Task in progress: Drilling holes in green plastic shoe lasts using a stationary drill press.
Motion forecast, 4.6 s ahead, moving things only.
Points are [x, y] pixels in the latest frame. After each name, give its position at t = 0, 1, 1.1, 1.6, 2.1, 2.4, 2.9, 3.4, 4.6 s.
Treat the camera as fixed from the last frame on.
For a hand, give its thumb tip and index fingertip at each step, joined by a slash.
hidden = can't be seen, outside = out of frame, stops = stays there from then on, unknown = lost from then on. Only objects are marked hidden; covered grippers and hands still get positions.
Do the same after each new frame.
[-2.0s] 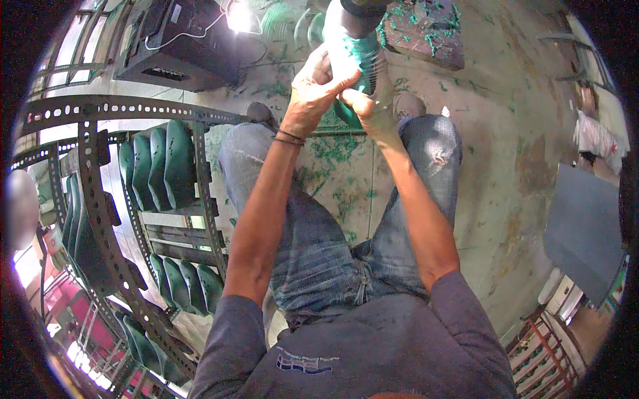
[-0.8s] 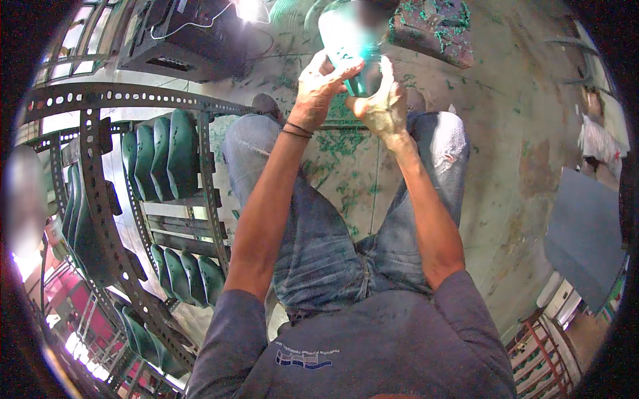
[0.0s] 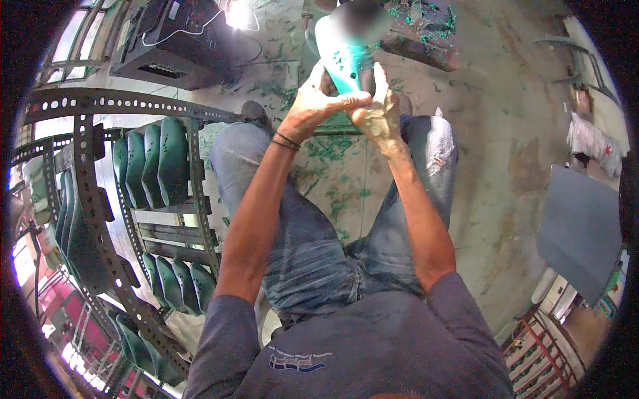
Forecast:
left hand: [367, 95]/[350, 62] [365, 87]/[346, 46] [366, 87]/[346, 47] [339, 75]/[332, 65] [330, 72]/[320, 75] [325, 78]/[324, 72] [331, 70]/[327, 59] [358, 87]/[345, 49] [359, 88]/[339, 40]
right hand: [348, 102]/[375, 67] [353, 89]/[378, 54] [353, 86]/[377, 53] [340, 99]/[372, 60] [343, 100]/[368, 57] [344, 100]/[374, 62] [338, 102]/[371, 63] [341, 102]/[369, 66] [346, 95]/[374, 62]

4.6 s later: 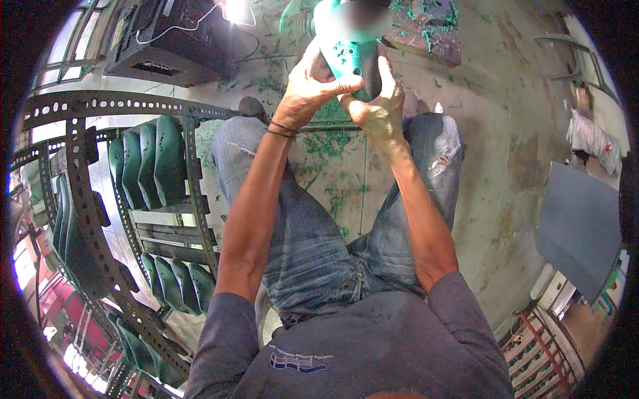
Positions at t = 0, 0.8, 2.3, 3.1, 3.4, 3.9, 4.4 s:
green plastic shoe last: [347, 53] [353, 58] [352, 76] [355, 78] [352, 74] [352, 74] [343, 74]
left hand: [361, 84]/[340, 34] [350, 78]/[340, 51] [331, 63]/[338, 54] [331, 72]/[337, 53] [331, 72]/[334, 55] [330, 76]/[335, 53] [327, 79]/[323, 55]
right hand: [346, 91]/[375, 57] [343, 99]/[368, 53] [345, 113]/[370, 74] [350, 108]/[362, 77] [344, 111]/[362, 70] [347, 109]/[360, 71] [339, 113]/[360, 75]

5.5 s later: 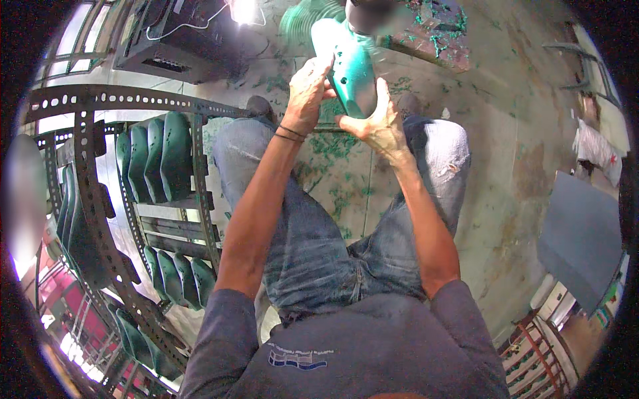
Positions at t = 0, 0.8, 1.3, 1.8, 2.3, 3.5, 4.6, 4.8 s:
green plastic shoe last: [348, 67] [357, 64] [360, 61] [354, 66] [348, 64] [354, 56] [353, 47] [353, 48]
left hand: [335, 66]/[337, 65] [340, 71]/[342, 55] [338, 80]/[349, 55] [346, 86]/[345, 65] [331, 67]/[331, 59] [344, 89]/[350, 66] [364, 78]/[350, 55] [364, 80]/[352, 54]
right hand: [342, 121]/[377, 79] [360, 115]/[370, 82] [360, 110]/[373, 80] [355, 120]/[386, 82] [353, 117]/[379, 77] [355, 109]/[369, 77] [361, 97]/[381, 63] [361, 96]/[382, 62]

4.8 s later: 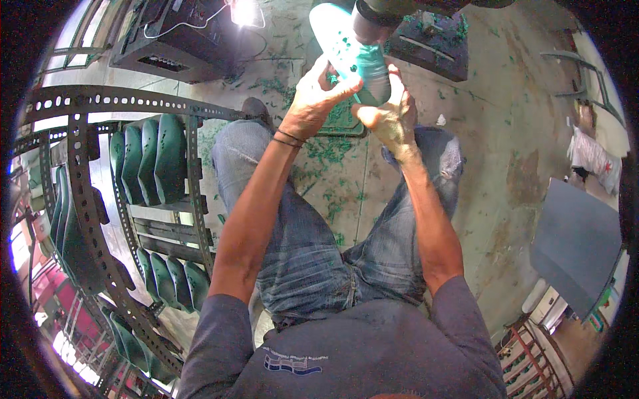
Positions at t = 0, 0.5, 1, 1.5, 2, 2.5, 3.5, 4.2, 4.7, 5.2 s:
green plastic shoe last: [352, 54] [354, 54] [355, 52] [360, 48] [343, 46] [345, 64] [341, 66] [352, 62] stops
left hand: [363, 88]/[352, 60] [363, 85]/[354, 55] [361, 84]/[348, 50] [352, 101]/[347, 62] [366, 88]/[343, 60] [352, 87]/[344, 64] [365, 93]/[333, 54] [371, 105]/[343, 48] [371, 102]/[339, 45] [367, 104]/[343, 50]
right hand: [359, 104]/[381, 69] [363, 103]/[379, 72] [356, 105]/[376, 71] [358, 92]/[398, 57] [348, 110]/[361, 68] [350, 110]/[378, 71] [344, 122]/[375, 83] [349, 114]/[376, 83] [351, 115]/[374, 79] [357, 114]/[381, 81]

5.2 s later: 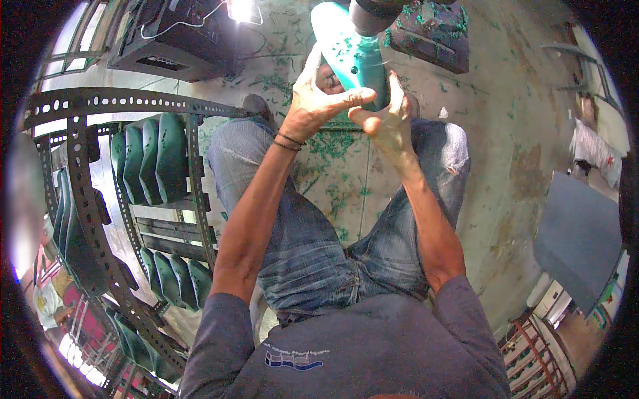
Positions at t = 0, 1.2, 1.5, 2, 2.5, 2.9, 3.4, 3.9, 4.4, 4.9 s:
green plastic shoe last: [351, 55] [348, 65] [350, 62] [354, 50] [356, 44] [352, 45] [353, 46] [353, 43] [349, 54] [345, 85]
left hand: [370, 98]/[344, 44] [336, 63]/[330, 66] [343, 68]/[333, 57] [382, 97]/[356, 48] [378, 92]/[355, 43] [378, 90]/[353, 40] [371, 88]/[351, 47] [374, 93]/[354, 41] [364, 80]/[350, 68] [337, 81]/[334, 84]
right hand: [359, 108]/[383, 75] [350, 114]/[381, 76] [352, 112]/[380, 77] [348, 94]/[364, 67] [348, 88]/[371, 63] [348, 95]/[364, 62] [344, 89]/[366, 66] [345, 85]/[377, 50] [334, 112]/[342, 84] [351, 137]/[377, 97]

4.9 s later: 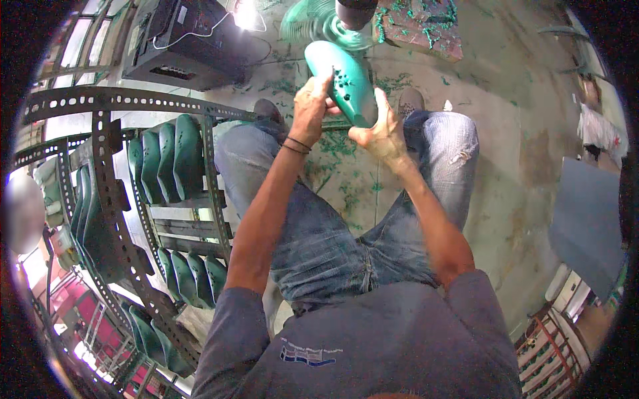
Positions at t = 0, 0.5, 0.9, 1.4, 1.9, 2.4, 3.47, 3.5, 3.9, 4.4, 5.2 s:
green plastic shoe last: [343, 81] [342, 47] [342, 42] [341, 42] [343, 41] [336, 54] [334, 77] [335, 77] [334, 97] [332, 97] [344, 99]
left hand: [335, 77]/[334, 81] [339, 67]/[334, 54] [340, 63]/[334, 44] [338, 60]/[333, 46] [341, 60]/[331, 40] [341, 69]/[328, 47] [346, 88]/[328, 73] [348, 89]/[328, 73] [289, 62]/[301, 56] [277, 66]/[292, 68] [303, 91]/[292, 65]
right hand: [354, 128]/[375, 89] [367, 84]/[374, 48] [376, 78]/[365, 49] [371, 79]/[379, 43] [364, 78]/[379, 40] [356, 99]/[353, 87] [353, 115]/[371, 72] [352, 116]/[370, 72] [353, 128]/[341, 105] [373, 105]/[347, 113] [384, 107]/[358, 122]

